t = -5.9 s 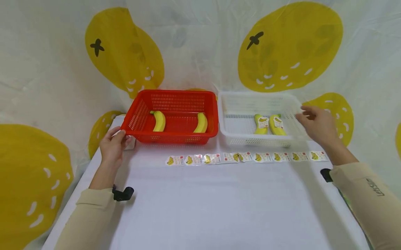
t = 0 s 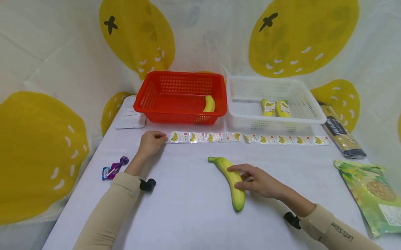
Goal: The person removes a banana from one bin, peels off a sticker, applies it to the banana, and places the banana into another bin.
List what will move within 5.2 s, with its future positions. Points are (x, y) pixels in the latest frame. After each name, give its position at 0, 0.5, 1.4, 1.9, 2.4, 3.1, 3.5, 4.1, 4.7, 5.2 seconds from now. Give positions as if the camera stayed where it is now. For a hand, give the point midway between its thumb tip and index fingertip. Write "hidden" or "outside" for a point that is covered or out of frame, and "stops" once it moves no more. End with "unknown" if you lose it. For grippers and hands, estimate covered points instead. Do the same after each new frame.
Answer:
sticker backing strip: (194, 138) (193, 134) (188, 140) (188, 144) (188, 144) (187, 144) (188, 143) (192, 140) (185, 135) (185, 135)
banana label sticker: (179, 137) (181, 133) (188, 140) (187, 142) (186, 143) (186, 143) (187, 142) (199, 139) (225, 146) (229, 148)
left hand: (169, 137) (172, 134) (182, 137) (184, 127) (186, 134) (185, 134) (183, 133) (175, 130) (164, 129) (163, 128)
right hand: (236, 180) (227, 149) (191, 136) (190, 139) (190, 140) (190, 141) (193, 139) (208, 136) (231, 141) (236, 141)

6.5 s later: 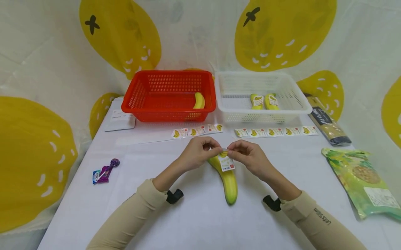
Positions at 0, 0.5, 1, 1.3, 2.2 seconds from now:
right hand: (232, 153) (236, 157) (237, 174) (237, 168) (238, 174)

